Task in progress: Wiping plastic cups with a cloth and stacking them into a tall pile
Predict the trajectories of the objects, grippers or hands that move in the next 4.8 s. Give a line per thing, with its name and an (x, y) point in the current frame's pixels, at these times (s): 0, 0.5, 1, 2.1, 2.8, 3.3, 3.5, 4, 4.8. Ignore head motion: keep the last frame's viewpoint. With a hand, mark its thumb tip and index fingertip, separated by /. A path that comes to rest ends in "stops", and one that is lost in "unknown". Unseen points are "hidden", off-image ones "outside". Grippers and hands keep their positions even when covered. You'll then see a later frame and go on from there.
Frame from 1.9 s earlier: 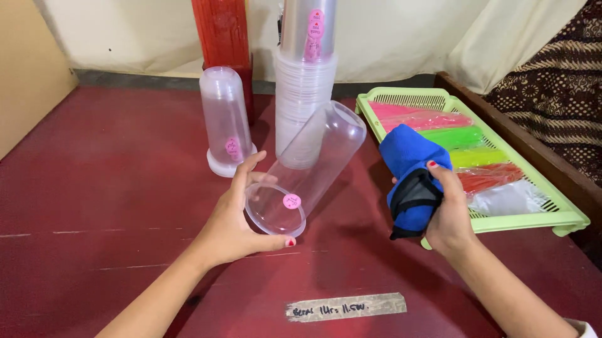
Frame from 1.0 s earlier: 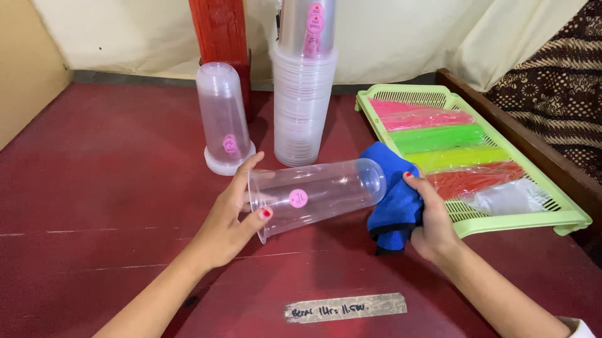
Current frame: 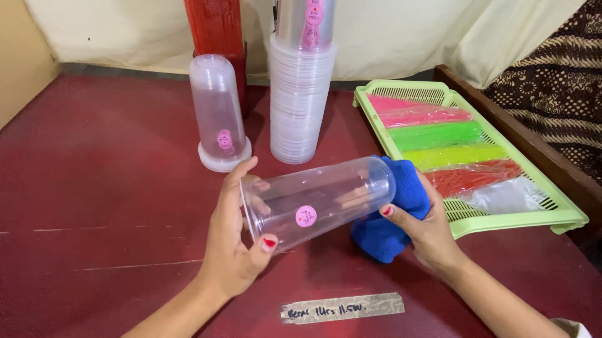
clear plastic cup with pink sticker: (318, 200) (315, 210) (319, 206) (311, 207) (314, 207) (294, 196) (282, 176) (299, 173) (257, 114)
blue cloth with black trim: (393, 212) (394, 226) (393, 223) (389, 231) (390, 231) (386, 243) (390, 227) (373, 215) (365, 222)
left hand: (269, 235)/(253, 162) (268, 249)/(251, 171) (278, 245)/(259, 169) (258, 236)/(254, 168) (262, 239)/(261, 178) (236, 202)/(244, 154) (234, 204)/(222, 138) (287, 236)/(245, 163) (267, 227)/(203, 157)
right hand: (382, 209)/(390, 168) (384, 213)/(389, 186) (386, 209)/(386, 178) (380, 212)/(383, 176) (382, 206)/(381, 179) (378, 217)/(383, 200) (371, 200)/(370, 185) (392, 175)/(387, 155) (306, 192)/(308, 137)

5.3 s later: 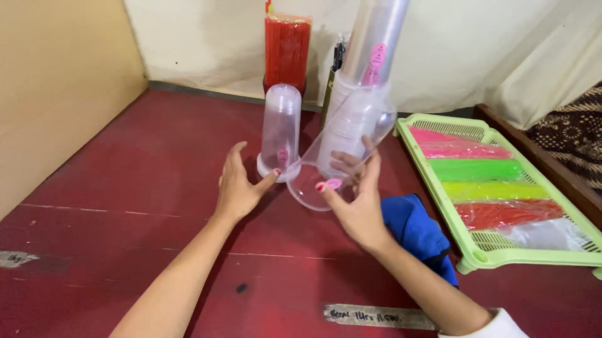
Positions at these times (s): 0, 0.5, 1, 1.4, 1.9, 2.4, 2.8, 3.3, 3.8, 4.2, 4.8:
clear plastic cup with pink sticker: (340, 150) (335, 176) (392, 134) (377, 114) (330, 154) (333, 158) (334, 169) (333, 173) stops
short stack of clear cups: (280, 134) (283, 137) (317, 187) (325, 194) (325, 187) (327, 185) (330, 185) stops
left hand: (279, 173)/(247, 143) (286, 177)/(259, 154) (315, 229)/(299, 189) (316, 207)/(291, 125) (324, 219)/(313, 147) (319, 232)/(309, 144) (323, 236)/(314, 152) (320, 235)/(316, 168) (314, 239)/(315, 166) (317, 239)/(317, 166) (320, 233)/(316, 188)
right hand: (316, 187)/(366, 138) (313, 206)/(359, 167) (348, 186)/(417, 116) (351, 168)/(400, 109) (321, 193)/(353, 132) (319, 194)/(355, 141) (316, 205)/(346, 155) (332, 205)/(356, 152) (332, 231)/(340, 175) (331, 231)/(342, 178) (333, 232)/(338, 185)

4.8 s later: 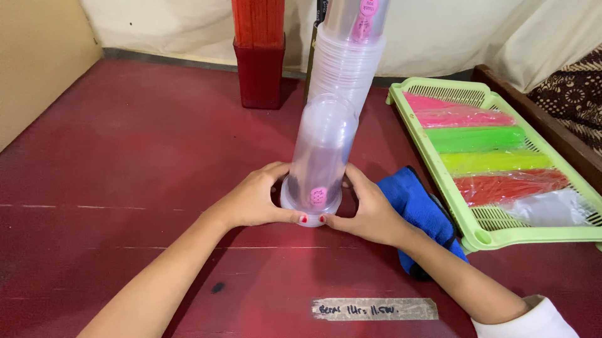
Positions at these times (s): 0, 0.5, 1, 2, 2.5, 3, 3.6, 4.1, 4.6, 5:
clear plastic cup with pink sticker: (321, 154) (320, 155) (321, 155) (327, 152) (332, 145) (323, 148) (327, 150) (325, 142) (323, 135) (325, 133)
short stack of clear cups: (318, 169) (318, 170) (318, 170) (329, 171) (333, 163) (322, 164) (325, 165) (324, 158) (323, 151) (325, 149)
left hand: (306, 222)/(301, 169) (307, 227)/(300, 174) (307, 229)/(294, 178) (337, 257)/(290, 143) (316, 216)/(297, 143) (305, 209)/(296, 138) (331, 238)/(344, 162) (328, 234)/(336, 174) (334, 226)/(344, 180) (334, 224)/(344, 180)
right hand: (321, 218)/(326, 164) (321, 221)/(325, 176) (321, 222)/(324, 178) (337, 202)/(365, 151) (333, 199)/(362, 146) (325, 216)/(353, 151) (332, 233)/(326, 178) (333, 226)/(320, 193) (342, 218)/(329, 193) (341, 216)/(330, 192)

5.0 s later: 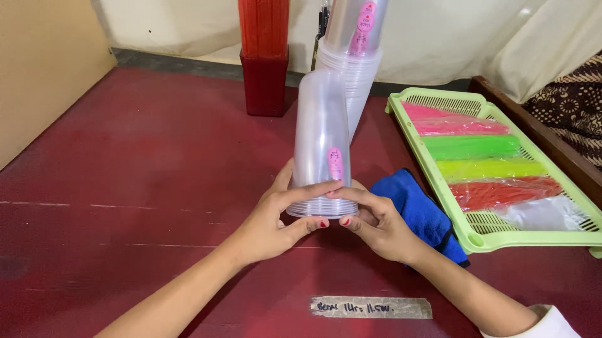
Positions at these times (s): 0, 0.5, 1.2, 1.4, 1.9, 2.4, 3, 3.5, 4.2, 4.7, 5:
clear plastic cup with pink sticker: (323, 139) (321, 147) (328, 150) (329, 173) (328, 173) (329, 174) (310, 153) (296, 126) (282, 114) (282, 100) (282, 100)
short stack of clear cups: (323, 154) (319, 163) (328, 166) (327, 186) (325, 186) (325, 188) (308, 167) (295, 138) (281, 127) (281, 113) (281, 113)
left hand: (330, 224)/(340, 183) (315, 230)/(291, 144) (310, 237)/(292, 142) (305, 243)/(306, 152) (305, 239)/(306, 167) (311, 241)/(301, 189) (303, 216)/(288, 158) (283, 187)/(265, 166) (280, 190)/(274, 161) (282, 199)/(273, 165) (280, 197)/(271, 163)
right hand: (338, 219)/(328, 195) (322, 228)/(310, 203) (318, 239)/(350, 162) (316, 246)/(332, 184) (316, 226)/(330, 174) (321, 230)/(331, 177) (328, 214)/(336, 179) (314, 231)/(307, 199) (294, 210)/(296, 174) (292, 198)/(298, 164) (293, 197)/(298, 163)

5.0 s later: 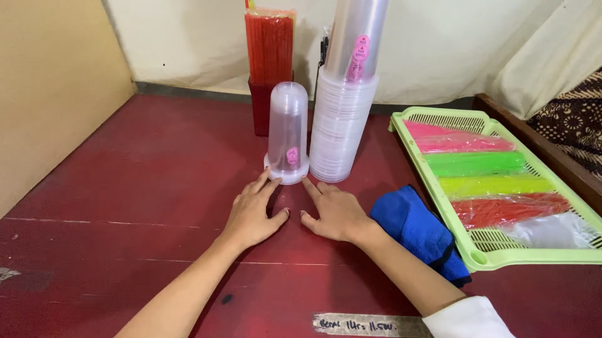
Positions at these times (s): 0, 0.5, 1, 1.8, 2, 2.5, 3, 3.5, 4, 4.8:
tall stack of clear cups: (348, 77) (348, 77) (348, 77) (348, 77) (348, 77) (353, 61) (353, 64) (362, 64) stops
left hand: (288, 214)/(280, 180) (288, 211)/(282, 184) (273, 156)/(277, 152) (365, 54)/(316, 22) (341, 55)/(303, 21) (342, 93)/(326, 31) (354, 93)/(303, 31) (372, 98)/(313, 43) (371, 104)/(330, 45) (371, 102)/(329, 47)
right hand: (301, 214)/(305, 180) (302, 214)/(304, 180) (301, 213)/(305, 184) (315, 193)/(322, 193) (368, 139)/(362, 138) (340, 62)/(371, 37) (350, 63)/(371, 37) (355, 69)/(386, 40) (357, 71)/(371, 49) (354, 69)/(367, 54)

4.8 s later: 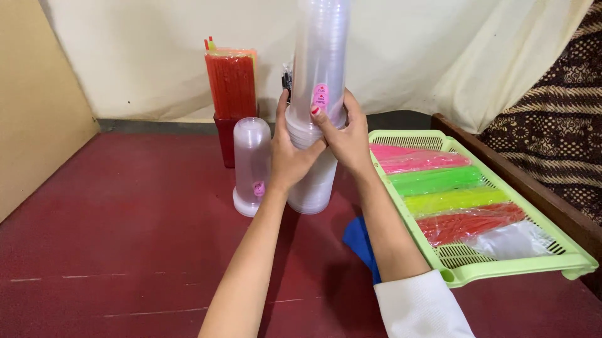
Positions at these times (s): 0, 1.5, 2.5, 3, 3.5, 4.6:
tall stack of clear cups: (317, 103) (321, 107) (321, 109) (325, 102) (333, 71) (324, 115)
left hand: (330, 136)/(285, 87) (324, 131)/(295, 93) (322, 134)/(286, 96) (298, 109)/(289, 79) (323, 120)/(291, 81) (315, 127)/(296, 111)
right hand: (310, 107)/(322, 92) (328, 129)/(338, 97) (336, 124)/(347, 95) (316, 127)/(355, 76) (319, 101)/(364, 56) (312, 135)/(334, 110)

